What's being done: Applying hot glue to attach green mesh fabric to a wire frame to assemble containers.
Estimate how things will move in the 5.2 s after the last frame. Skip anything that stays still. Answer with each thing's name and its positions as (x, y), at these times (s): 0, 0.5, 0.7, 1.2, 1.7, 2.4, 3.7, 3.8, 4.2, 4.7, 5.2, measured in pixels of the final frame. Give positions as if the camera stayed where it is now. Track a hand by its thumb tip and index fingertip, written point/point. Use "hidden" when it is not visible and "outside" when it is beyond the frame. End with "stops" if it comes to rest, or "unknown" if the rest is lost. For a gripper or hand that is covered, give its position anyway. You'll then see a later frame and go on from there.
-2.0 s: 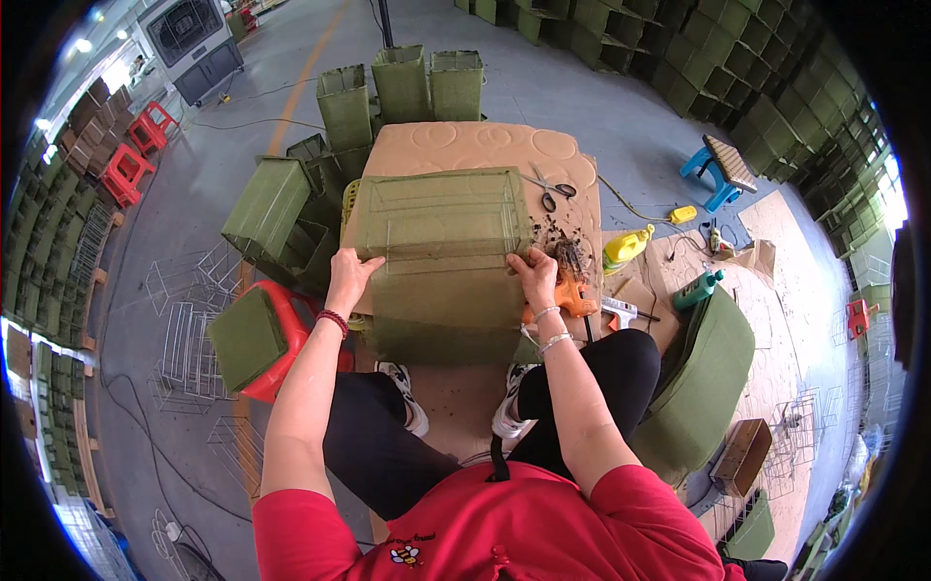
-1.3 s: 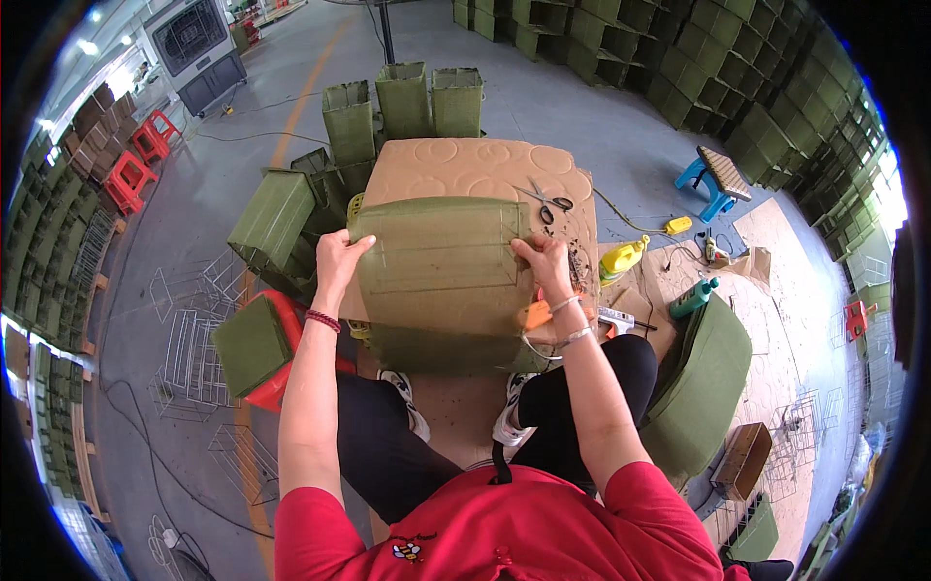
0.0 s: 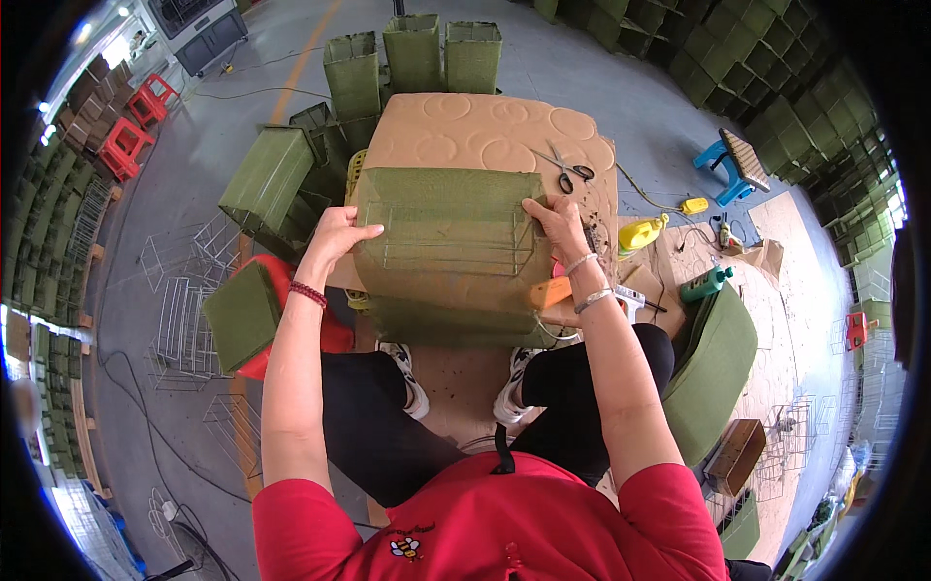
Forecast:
left hand: (377, 228)/(374, 223) (365, 247)/(364, 240) (364, 245)/(364, 239) (361, 243)/(361, 238) (359, 244)/(359, 238) (365, 249)/(365, 236) (361, 258)/(365, 242) stops
right hand: (523, 203)/(524, 213) (522, 204)/(523, 212) (519, 206)/(522, 215) (520, 241)/(539, 259) (518, 250)/(537, 264) (523, 256)/(538, 270) (515, 267)/(526, 267) (516, 267)/(529, 269) (512, 264)/(529, 275) (514, 266)/(533, 277) (513, 269)/(525, 270)

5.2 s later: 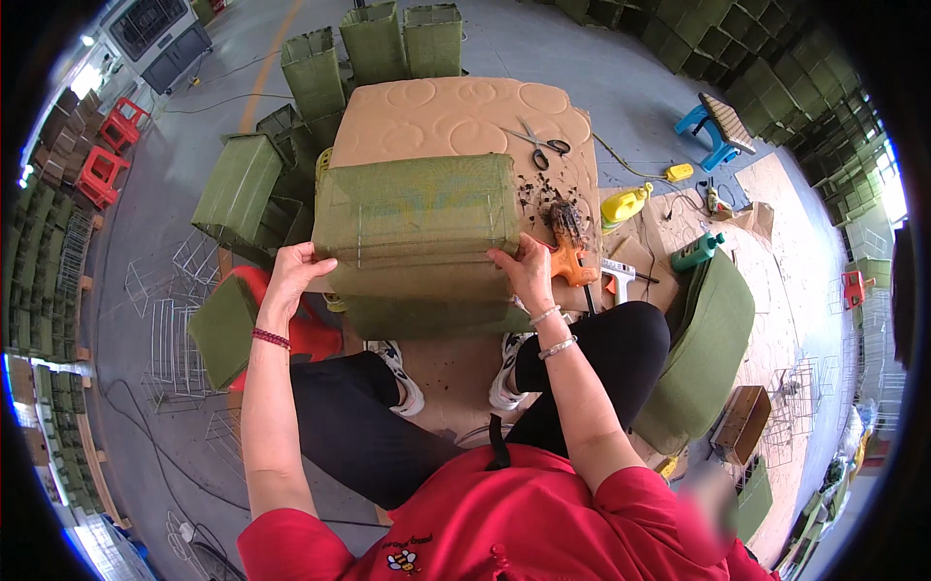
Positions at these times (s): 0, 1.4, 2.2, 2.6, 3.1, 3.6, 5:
wire frame wrapped in green mesh fabric: (417, 222) (418, 227) (418, 225) (419, 225) (412, 207) (421, 185) (419, 187)
left hand: (333, 263)/(337, 250) (338, 277)/(341, 255) (338, 271)/(338, 262) (341, 264)/(339, 261) (325, 213)/(329, 208) (347, 203)/(345, 194) (357, 225)/(339, 229)
right hand: (493, 255)/(507, 254) (497, 256)/(505, 252) (495, 256)/(505, 251) (493, 255)/(507, 255) (491, 217)/(502, 222) (493, 168)/(512, 176) (488, 211)/(509, 210)

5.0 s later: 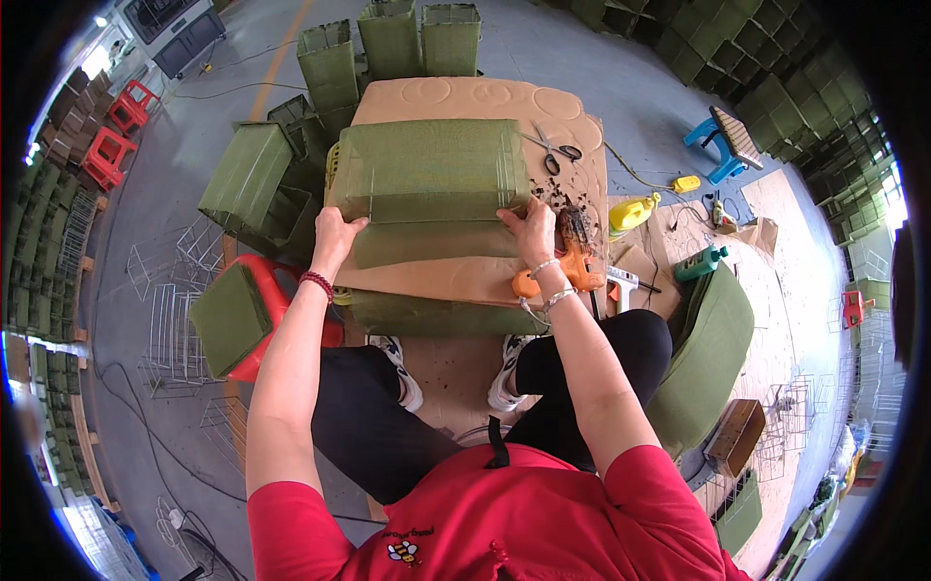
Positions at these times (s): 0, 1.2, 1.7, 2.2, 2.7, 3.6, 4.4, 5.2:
left hand: (365, 221)/(346, 224) (349, 187)/(341, 194) (363, 215)/(371, 200) (365, 234)/(372, 223) (364, 243)/(375, 223) (368, 249)/(375, 236) (353, 253)/(356, 244) (339, 214)/(331, 191)
right hand: (497, 213)/(517, 213) (505, 166)/(518, 175) (514, 177)/(518, 140) (480, 258)/(461, 239) (421, 261)/(410, 241) (490, 214)/(480, 230) (489, 228)/(478, 244) (489, 224)/(477, 240)

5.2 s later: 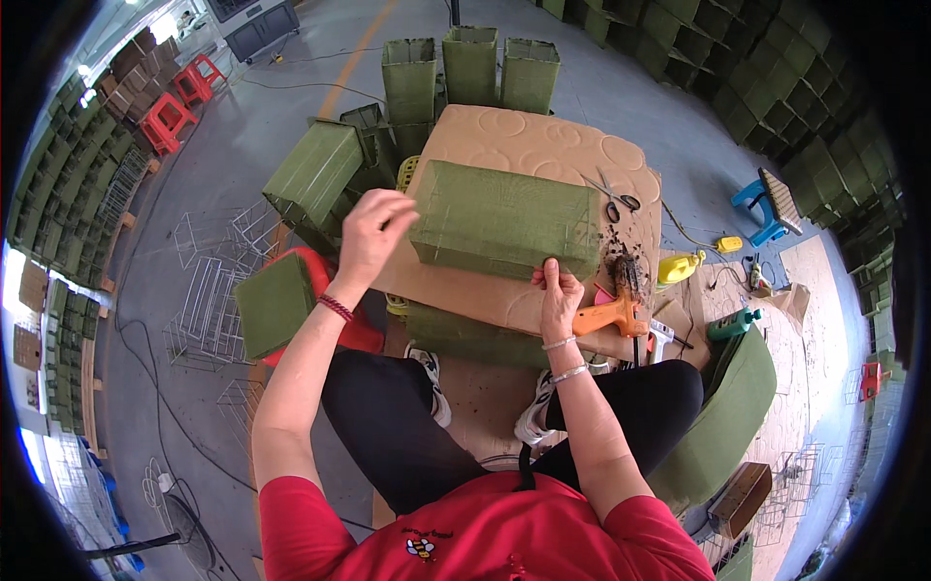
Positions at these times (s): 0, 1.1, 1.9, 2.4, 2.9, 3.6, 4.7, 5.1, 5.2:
left hand: (415, 224)/(411, 201) (491, 243)/(530, 223) (492, 243)/(522, 225) (495, 254)/(524, 238) unknown
right hand: (550, 258)/(537, 272) (555, 266)/(545, 281) (553, 266)/(543, 282) (554, 267)/(542, 274) (548, 262)/(536, 274) (549, 264)/(535, 275) (536, 275)/(531, 295) (504, 246)/(526, 200) (505, 249)/(526, 204)

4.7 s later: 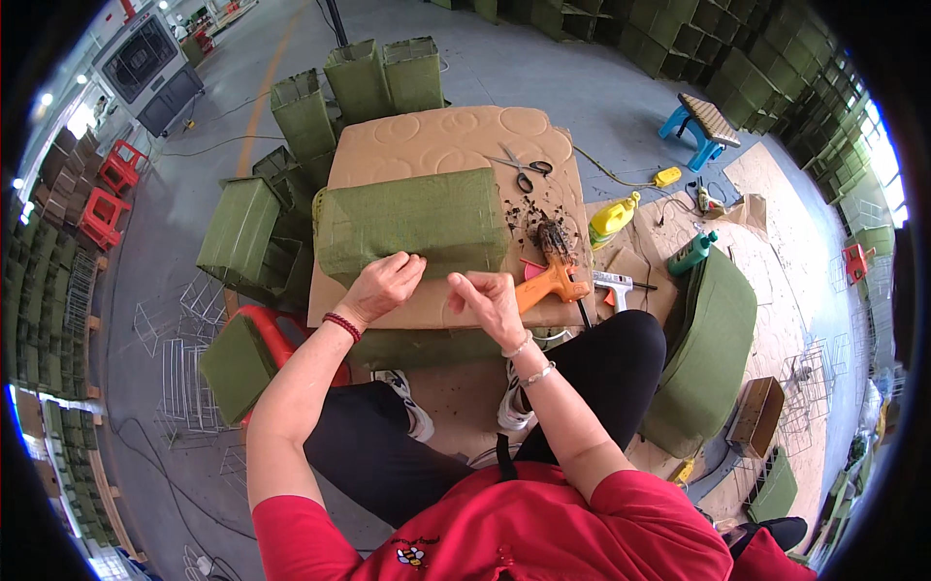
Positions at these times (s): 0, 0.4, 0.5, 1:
left hand: (412, 273)/(420, 262) (408, 278)/(418, 267) (401, 280)/(412, 265) (340, 288)/(345, 272)
right hand: (454, 272)/(457, 292) (419, 251)/(427, 201) stops

